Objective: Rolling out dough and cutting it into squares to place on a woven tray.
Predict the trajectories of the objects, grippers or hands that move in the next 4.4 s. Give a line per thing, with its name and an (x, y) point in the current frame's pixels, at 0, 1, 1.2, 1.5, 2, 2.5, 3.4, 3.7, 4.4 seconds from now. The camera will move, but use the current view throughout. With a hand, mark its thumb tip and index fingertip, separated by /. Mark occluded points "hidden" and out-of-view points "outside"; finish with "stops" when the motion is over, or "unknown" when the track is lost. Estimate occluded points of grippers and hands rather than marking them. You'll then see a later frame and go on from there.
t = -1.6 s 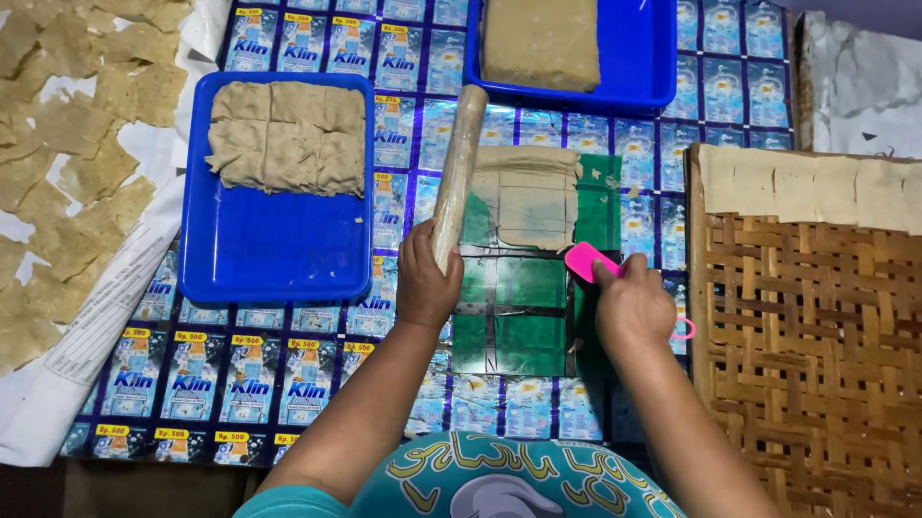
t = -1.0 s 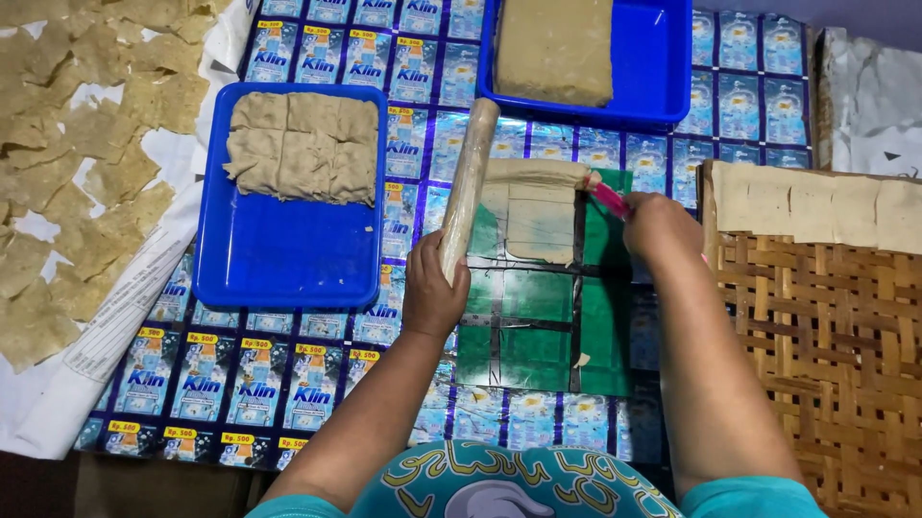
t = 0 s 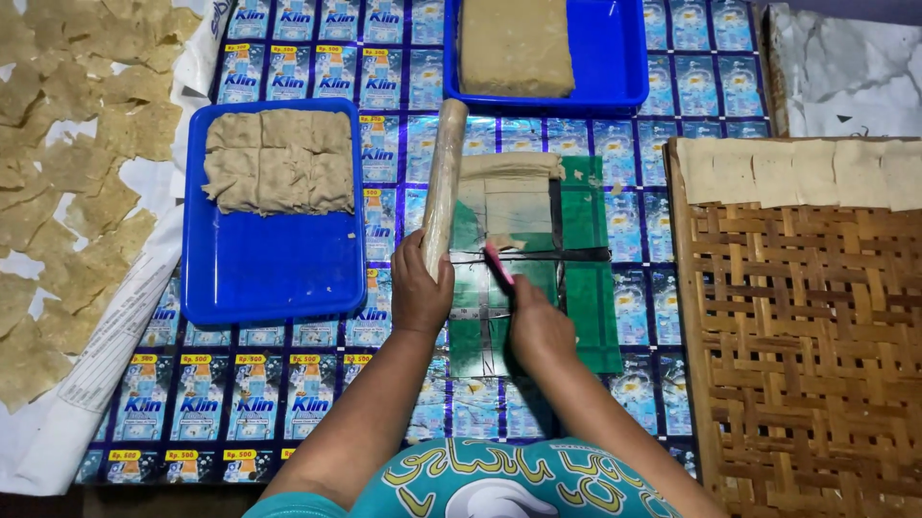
pink plastic spatula: (504, 273) (598, 266) (585, 249) (578, 234) (580, 207) (566, 216) (598, 243) stops
thin cut dough square: (517, 213) (517, 213) (517, 213) (517, 213) (522, 199) (482, 178) (621, 275) (695, 233) (722, 214)
small crumpled dough scrap: (501, 242) (480, 257) stops
left hand: (446, 257)/(426, 233) (436, 254)/(438, 234) (500, 252)/(493, 219) (536, 254)/(511, 199) (529, 209)/(525, 200) (480, 172)/(474, 171) (563, 248)/(584, 299) (584, 304)/(579, 311) (578, 309)/(583, 313)
right hand: (525, 309)/(513, 283) (612, 278)/(593, 277) (603, 258)/(589, 264) (595, 244)/(584, 253) (595, 219)/(578, 230) (548, 245)/(544, 229) (653, 269)/(643, 255) (724, 229)/(719, 213) (732, 241)/(750, 222)

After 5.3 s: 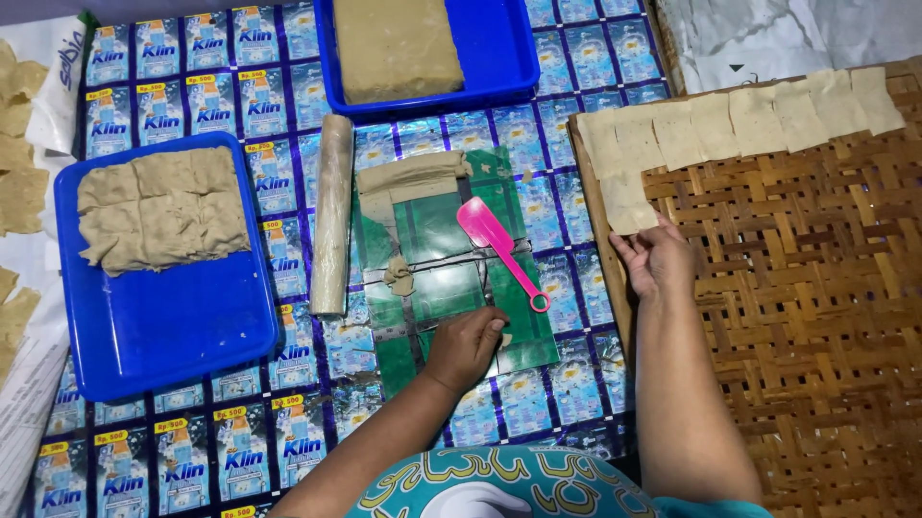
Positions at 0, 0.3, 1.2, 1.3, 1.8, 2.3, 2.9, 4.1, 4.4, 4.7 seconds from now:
thin cut dough square: (628, 203) (626, 205) (653, 200) (651, 190) (626, 191) (624, 203) (622, 205) (621, 209) (612, 207) (612, 207)
left hand: (499, 318)/(505, 321) (498, 318)/(504, 319) (502, 318)/(506, 319) (503, 319)/(507, 320) (506, 313)/(510, 314) (571, 268)/(572, 263) (610, 236)/(612, 246) (599, 235)/(599, 250) (588, 258)/(590, 276) (479, 289)/(493, 276)
right hand: (645, 231)/(654, 211) (648, 231)/(653, 214) (682, 197)/(685, 187) (676, 185)/(681, 174) (649, 207)/(658, 197) (646, 225)/(655, 212) (645, 229)/(649, 215) (646, 244)/(659, 226) (651, 247)/(664, 231) (517, 267)/(519, 252)

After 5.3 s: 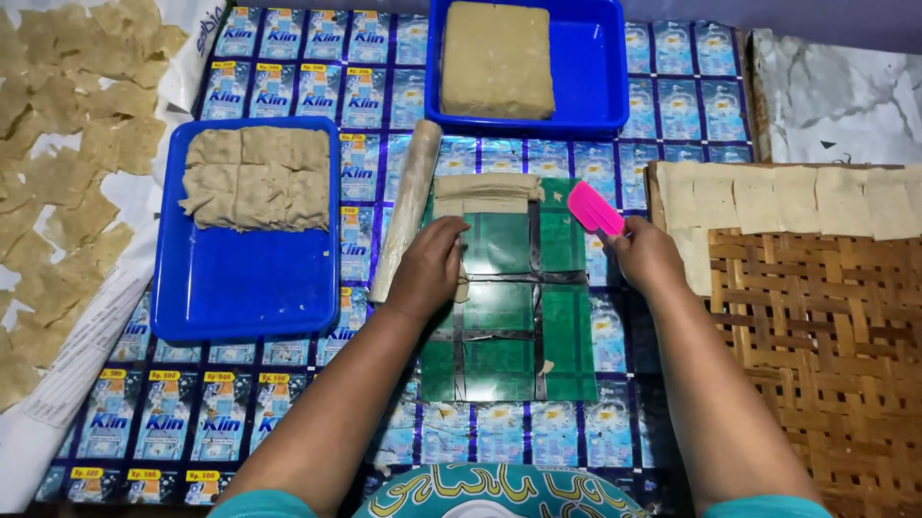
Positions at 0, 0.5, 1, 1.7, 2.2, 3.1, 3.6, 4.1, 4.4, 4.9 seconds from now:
plastic-wrapped rolling pin: (406, 210) (406, 210) (389, 204) (495, 220) (494, 222) (484, 223) (482, 241) (482, 238) (481, 226) (479, 218)
pink plastic spatula: (608, 220) (539, 177) (535, 262) (487, 317) stops
beige dough sheet: (487, 193) (495, 176) (451, 198) stops
left hand: (457, 243)/(470, 227) (459, 191)/(467, 172) (428, 234)/(425, 203) (458, 249)/(477, 205) (456, 185)/(439, 199) (424, 186)/(425, 163) (434, 221)/(425, 196) (436, 208)/(428, 179) (434, 165)/(422, 138) (424, 163)/(406, 124)
right hand: (618, 243)/(622, 239) (557, 198)/(553, 192) (569, 293)/(547, 262) (526, 190)/(550, 197) (535, 192)/(547, 205) (525, 194)/(532, 161) (522, 224)/(538, 192) (523, 217)/(530, 184) (524, 189)/(531, 150) (519, 171)/(536, 127)

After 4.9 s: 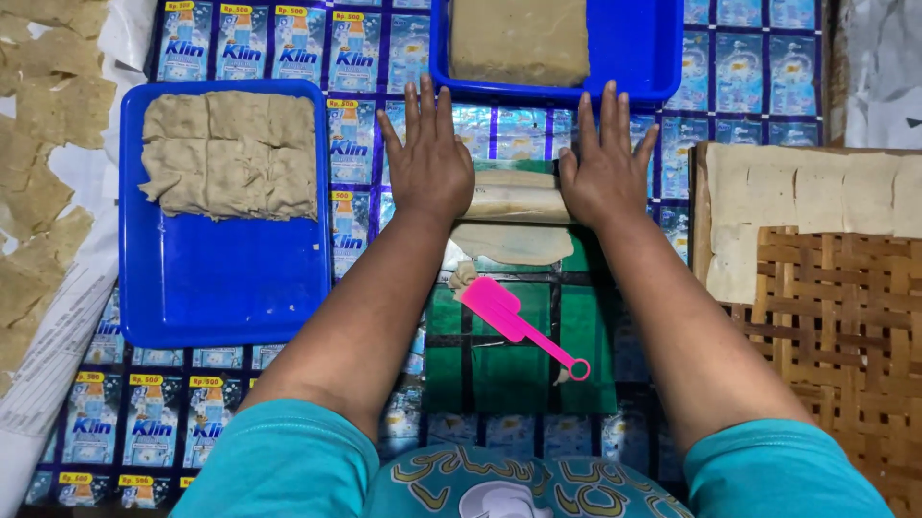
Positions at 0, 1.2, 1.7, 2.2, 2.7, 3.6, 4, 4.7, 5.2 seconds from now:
plastic-wrapped rolling pin: (514, 203) (516, 231) (516, 200) (511, 221) (514, 242) (430, 203) stops
pink plastic spatula: (521, 325) (521, 325) (521, 325) (521, 325) (521, 325) (577, 314) (573, 306) (574, 232) (498, 296)
left hand: (456, 140)/(436, 92) (476, 206)/(461, 168) (473, 126)/(441, 85) (467, 198)/(452, 158) (468, 260)/(463, 214) (428, 272)/(403, 248) stops
right hand: (567, 151)/(591, 97) (559, 208)/(582, 165) (564, 130)/(590, 87) (556, 198)/(566, 160) (559, 246)/(576, 200) (569, 329)/(581, 328) (570, 319)/(579, 320) (572, 250)/(583, 253) (507, 316)/(519, 317)

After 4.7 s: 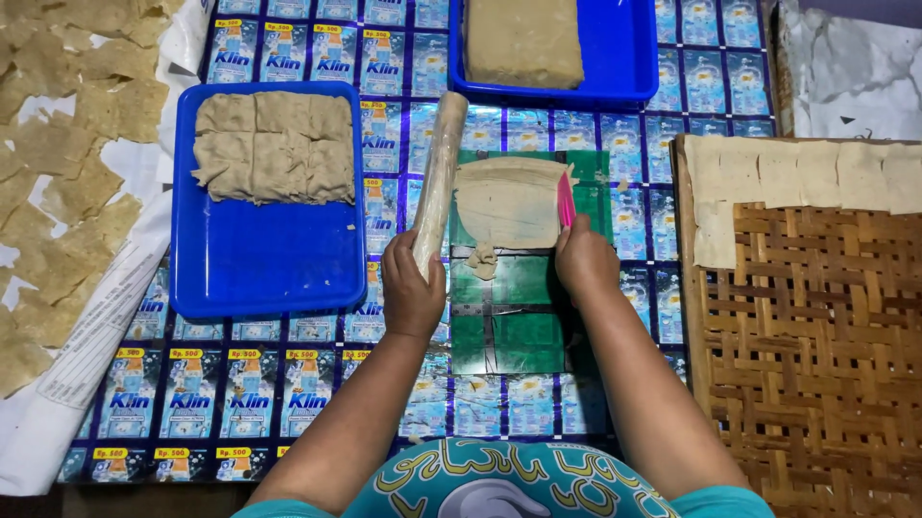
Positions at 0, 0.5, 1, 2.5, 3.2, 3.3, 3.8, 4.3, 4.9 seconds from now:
pink plastic spatula: (568, 209) (502, 267) (491, 256) (624, 190) (595, 183) (585, 182) (539, 179) (564, 194) (596, 224)
right hand: (566, 231)/(575, 235) (509, 291)/(519, 293) (498, 277)/(509, 280) (628, 194)/(625, 193) (594, 186)/(596, 188) (585, 186)/(589, 188) (544, 186)/(545, 183) (567, 199)/(569, 200) (597, 220)/(601, 226)

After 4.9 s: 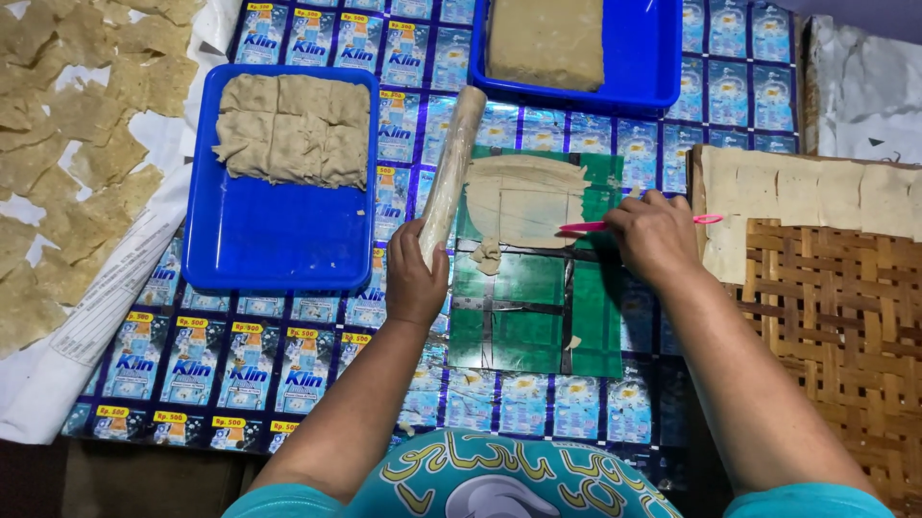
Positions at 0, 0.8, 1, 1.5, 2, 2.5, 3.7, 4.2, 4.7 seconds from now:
pink plastic spatula: (611, 226) (549, 223) (541, 224) (614, 273) (618, 197) (592, 258) (592, 234) (612, 245) (608, 257)
beige dough sheet: (524, 201) (524, 201) (524, 201) (524, 201) (524, 201) (524, 201) (524, 188) (522, 182) (525, 180)
left hand: (439, 245)/(425, 224) (438, 244)/(423, 223) (439, 246)/(424, 224) (439, 245)/(425, 225) (442, 248)/(427, 227) (441, 246)/(427, 225) (551, 244)/(547, 215) (556, 224)/(547, 206) (539, 211)/(540, 193)
right hand: (613, 224)/(617, 231) (549, 227)/(551, 229) (543, 231)/(544, 230) (614, 285)/(599, 271) (630, 202)/(627, 213) (598, 263)/(603, 276) (603, 235)/(612, 242) (639, 263)/(611, 252) (631, 271)/(601, 255)

